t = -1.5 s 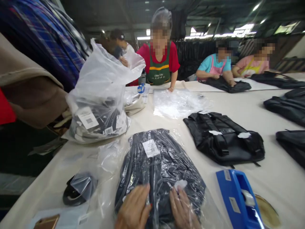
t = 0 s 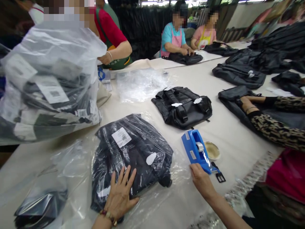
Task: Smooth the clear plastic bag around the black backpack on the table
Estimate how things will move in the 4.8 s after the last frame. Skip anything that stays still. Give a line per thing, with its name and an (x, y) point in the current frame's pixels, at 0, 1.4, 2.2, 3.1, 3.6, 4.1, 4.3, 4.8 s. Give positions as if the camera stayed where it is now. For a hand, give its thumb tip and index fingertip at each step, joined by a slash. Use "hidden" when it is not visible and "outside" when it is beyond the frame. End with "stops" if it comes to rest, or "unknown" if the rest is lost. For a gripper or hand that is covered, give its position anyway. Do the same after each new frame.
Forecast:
left hand: (135, 195)/(136, 172) (152, 194)/(165, 180) (156, 196)/(165, 180) (156, 186)/(158, 189) (156, 190)/(158, 193) (156, 192)/(158, 194) (159, 193)/(157, 194) (159, 189)/(158, 192)
right hand: (195, 170)/(190, 170) (195, 201)/(188, 193) (171, 184)/(172, 186) (174, 177)/(171, 179) (179, 186)/(174, 188) (175, 185)/(174, 190) (174, 190)/(171, 189) (173, 183)/(170, 185)

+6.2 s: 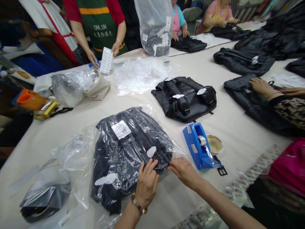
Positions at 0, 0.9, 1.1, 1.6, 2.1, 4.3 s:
left hand: (154, 174)/(158, 175) (159, 170)/(160, 175) (159, 170)/(160, 175) (160, 171)/(160, 175) (160, 171)/(159, 175) outside
right hand: (169, 167)/(172, 169) (185, 164)/(178, 165) (208, 158)/(206, 154) (210, 157)/(213, 164) (221, 178)/(216, 181) (167, 163)/(166, 159)

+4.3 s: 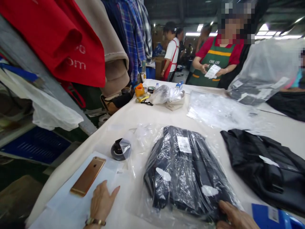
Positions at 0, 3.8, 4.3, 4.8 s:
black backpack in clear plastic bag: (185, 170) (177, 155) (177, 155) (179, 158)
white paper label slip: hidden (220, 101) (210, 98) (243, 100)
left hand: (118, 185)/(109, 181) (203, 104)/(204, 106) (199, 96)/(198, 99) (203, 137)/(204, 134)

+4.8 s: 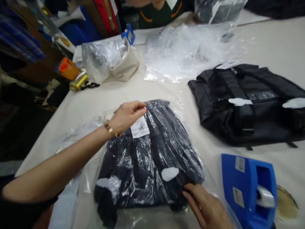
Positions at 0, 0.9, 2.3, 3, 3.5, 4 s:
black backpack in clear plastic bag: (148, 139) (139, 161) (139, 163) (135, 166) (141, 166) (139, 161)
left hand: (145, 113)/(145, 109) outside outside/(101, 225) outside (103, 219)/(107, 220) (100, 213)/(106, 215)

